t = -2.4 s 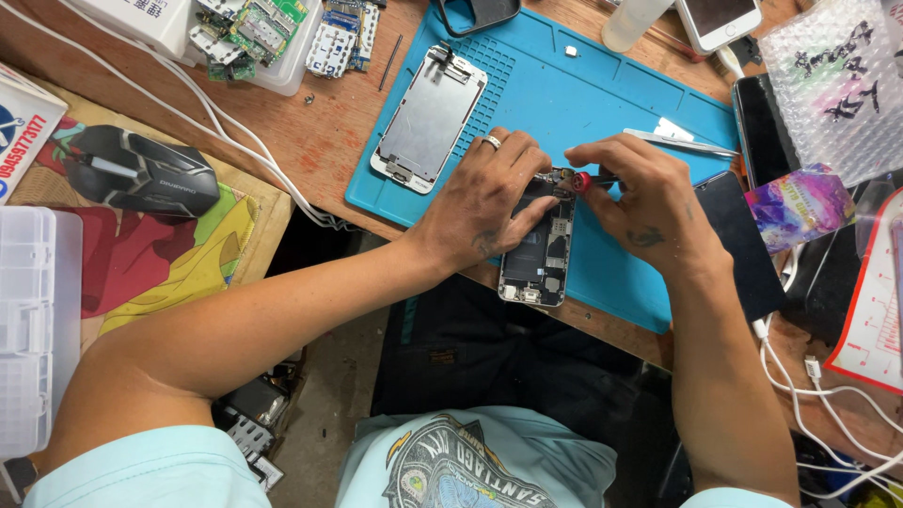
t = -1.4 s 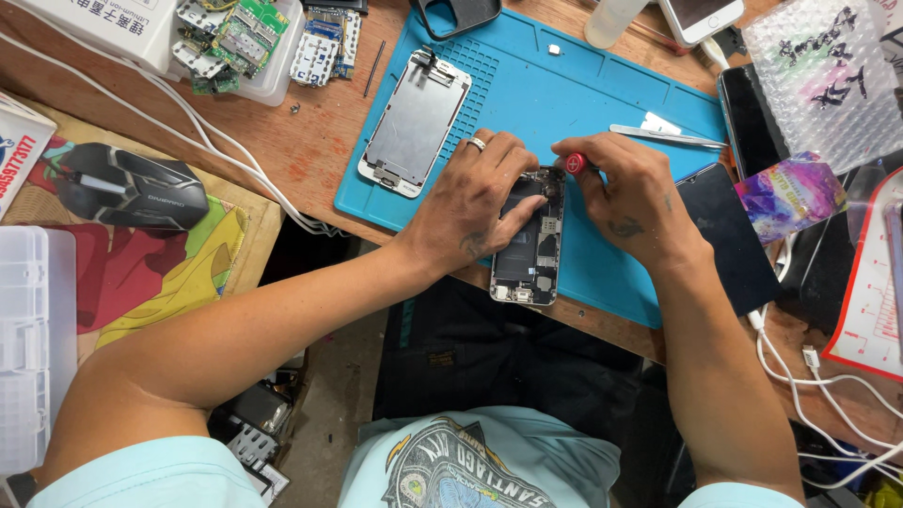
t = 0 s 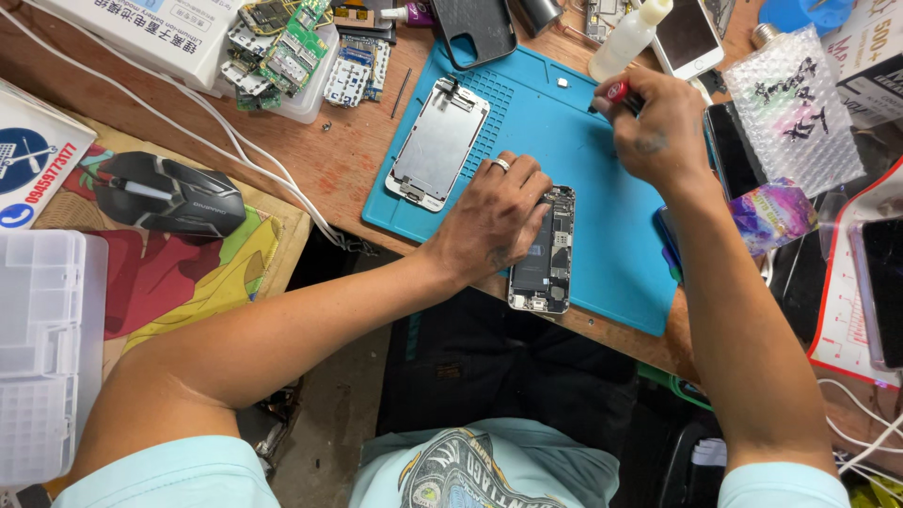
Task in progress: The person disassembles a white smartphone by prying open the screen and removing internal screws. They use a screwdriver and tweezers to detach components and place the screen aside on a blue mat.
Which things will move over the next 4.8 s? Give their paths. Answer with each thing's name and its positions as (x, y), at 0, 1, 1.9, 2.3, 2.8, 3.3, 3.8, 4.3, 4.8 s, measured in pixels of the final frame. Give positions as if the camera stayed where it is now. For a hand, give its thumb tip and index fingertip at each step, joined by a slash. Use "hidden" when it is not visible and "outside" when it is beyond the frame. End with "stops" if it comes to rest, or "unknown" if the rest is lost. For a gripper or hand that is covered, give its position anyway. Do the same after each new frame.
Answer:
red-capped precision screwdriver: (612, 96) (721, 467) (782, 431) (705, 188) (657, 162) (636, 167) (618, 162) (601, 154) (597, 152)
left hand: (542, 212)/(541, 193) (548, 208)/(547, 195) (531, 197)/(545, 194) (526, 189)/(542, 187) (519, 189)/(537, 172) (540, 237)/(533, 195) stops
right hand: (601, 102)/(605, 96) (796, 356)/(774, 334) (872, 367)/(805, 348) (719, 156)/(667, 169) (621, 158)/(670, 132) (596, 173)/(692, 115) (578, 171)/(659, 111) (569, 165)/(623, 112) (576, 164)/(606, 115)

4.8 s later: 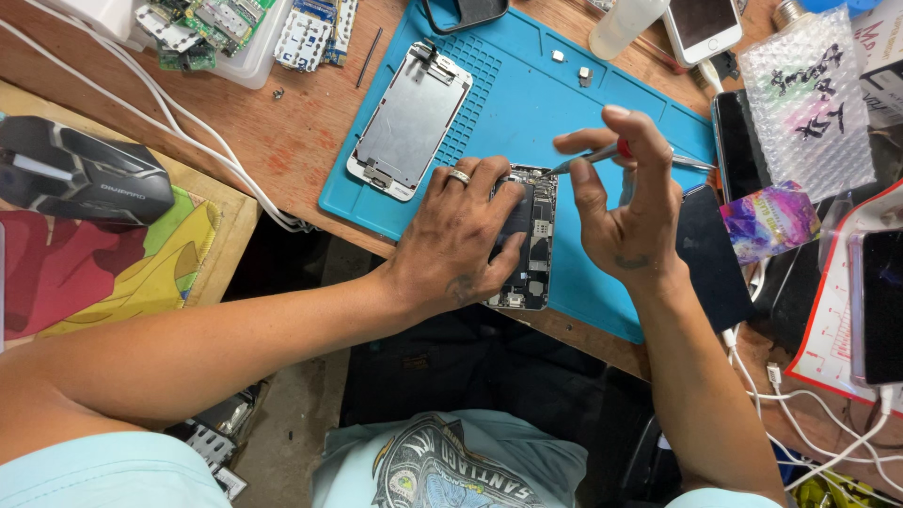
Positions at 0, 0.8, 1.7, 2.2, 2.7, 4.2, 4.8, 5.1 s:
red-capped precision screwdriver: (593, 157) (580, 171) (595, 162) (602, 155) (625, 158) (683, 117) (642, 152) (587, 186)
left hand: (515, 246)/(513, 196) (515, 245)/(515, 195) (514, 246)/(515, 197) (515, 246)/(515, 197) (524, 207)/(519, 186) (566, 92)/(561, 92) (539, 186)/(560, 144) (536, 209)/(552, 169)
right hand: (567, 168)/(608, 115) (585, 171)/(614, 141) (576, 171)/(631, 123) (574, 167)/(640, 115) (601, 166)/(689, 126) (660, 118)/(767, 64) (626, 153)/(636, 133) (573, 190)/(587, 141)

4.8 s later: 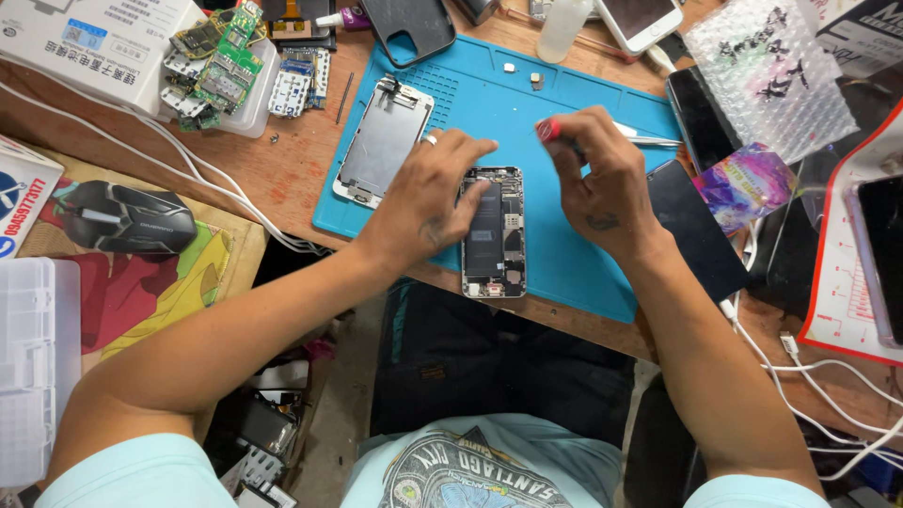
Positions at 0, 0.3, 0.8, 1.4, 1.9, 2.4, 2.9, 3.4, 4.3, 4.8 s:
red-capped precision screwdriver: (560, 138) (527, 178) (519, 178) (510, 189) (510, 194) (505, 194) (502, 193) (502, 192) (504, 183) (517, 170)
left hand: (481, 184)/(491, 147) (484, 204)/(488, 168) (483, 204)/(488, 170) (483, 205)/(487, 167) (485, 206)/(485, 166) (482, 205)/(485, 168) (480, 204)/(485, 169) (481, 205)/(484, 172) (483, 205)/(487, 173) (493, 197)/(492, 175)
right hand: (550, 143)/(548, 123) (519, 184)/(513, 140) (514, 184)/(508, 142) (508, 188)/(500, 150) (506, 188)/(499, 155) (507, 190)/(498, 159) (507, 197)/(497, 158) (507, 202)/(497, 154) (509, 192)/(499, 153) (516, 176)/(511, 151)

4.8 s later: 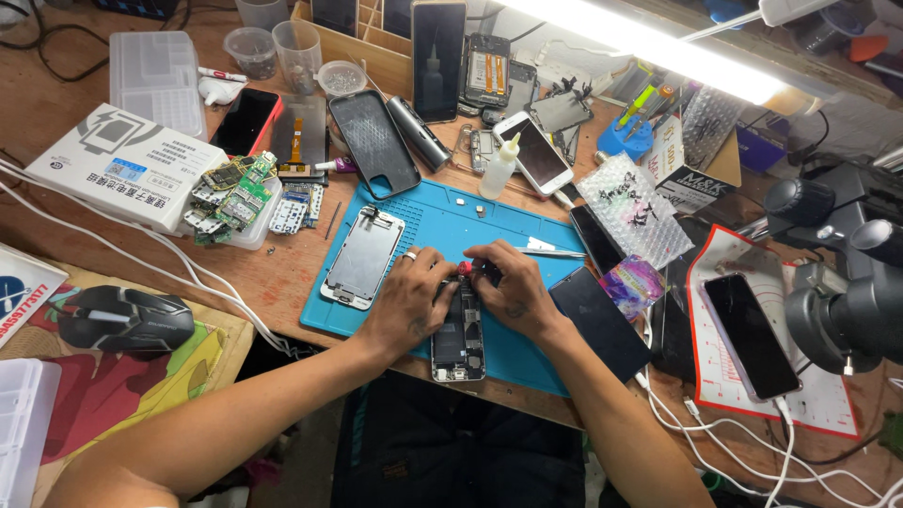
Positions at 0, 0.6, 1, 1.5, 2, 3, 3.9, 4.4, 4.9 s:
red-capped precision screwdriver: (473, 268) (519, 243) (493, 247) (501, 243) (500, 242) (484, 270) (526, 246) (475, 230) (475, 230)
metal tweezers: (550, 253) (550, 253) (550, 253) (550, 253) (550, 253) (550, 253) (557, 237) (561, 227) (522, 240)
left hand: (455, 289)/(453, 272) (454, 305)/(442, 270) (455, 304)/(444, 267) (458, 304)/(447, 277) stops
right hand: (472, 272)/(467, 254) (513, 240)/(516, 235) (482, 252)/(519, 213) (487, 246)/(523, 210) (488, 245)/(522, 209) (486, 279)/(493, 268) (541, 232)/(543, 233) (545, 228)/(555, 229) (507, 241)/(512, 239)

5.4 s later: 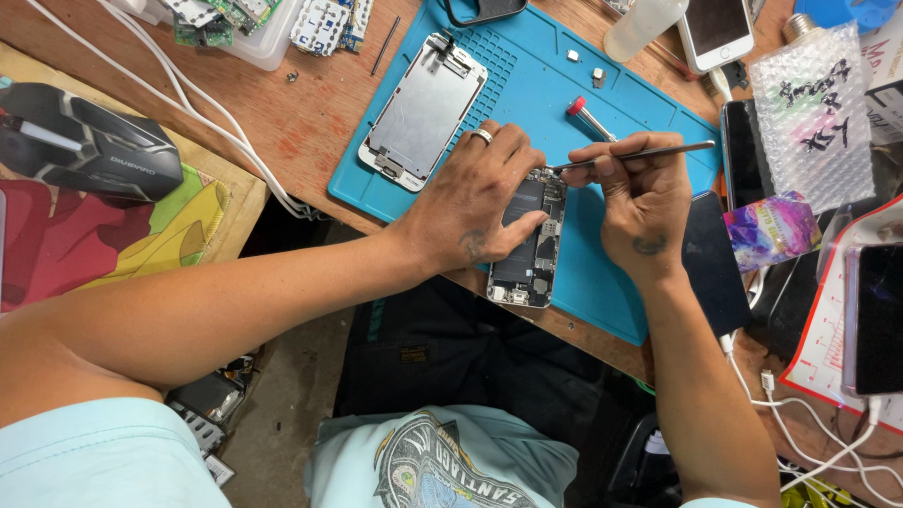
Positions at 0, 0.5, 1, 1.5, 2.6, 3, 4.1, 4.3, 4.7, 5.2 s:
metal tweezers: (632, 155) (621, 168) (631, 126) (630, 240) (620, 228) (624, 228) (631, 199) (632, 192) (631, 189) (625, 185)
left hand: (539, 222)/(536, 164) (540, 221)/(537, 163) (541, 221)/(537, 163) (538, 222)/(534, 163) (539, 221)/(536, 164) (540, 221)/(534, 164) (536, 195)/(536, 167) (539, 196)/(539, 168) (539, 199)/(541, 163) (546, 226)/(544, 162)
right hand: (602, 157)/(618, 148) (587, 162)/(602, 154) (595, 136)/(601, 129) (585, 213)/(611, 213) (574, 202)/(599, 208) (573, 201)/(598, 207) (589, 187)/(609, 192) (594, 185)/(614, 188) (598, 177)/(616, 172) (599, 174)/(614, 169)

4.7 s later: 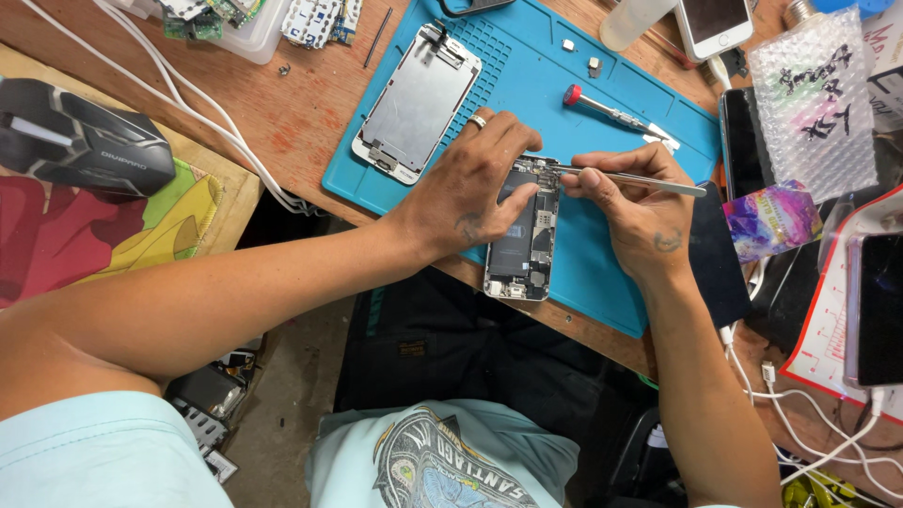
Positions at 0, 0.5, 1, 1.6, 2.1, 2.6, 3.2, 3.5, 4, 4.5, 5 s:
red-capped precision screwdriver: (617, 116) (617, 116) (617, 116) (617, 116) (617, 116) (617, 116) (617, 116) (617, 116) (617, 116) (606, 123) (693, 107)
metal tweezers: (625, 179) (617, 175) (623, 179) (625, 179) (624, 181) (624, 173) (661, 173) (717, 142) (594, 163) stops
left hand: (532, 191)/(532, 155) (539, 218)/(535, 154) (540, 218)/(534, 155) (539, 219)/(535, 156) (540, 218)/(536, 156) (538, 221)/(539, 154) (538, 219)/(532, 154) (540, 226)/(526, 159) (534, 220)/(521, 163) stops
right hand: (591, 168)/(609, 162) (592, 165)/(607, 159) (588, 165)/(602, 161) (589, 164)/(601, 162) (589, 166)/(600, 163) (594, 165)/(604, 162) (619, 166)/(637, 157) (655, 154)/(663, 152) (595, 179)/(609, 155) (609, 133)/(618, 111) (663, 108)/(774, 73)

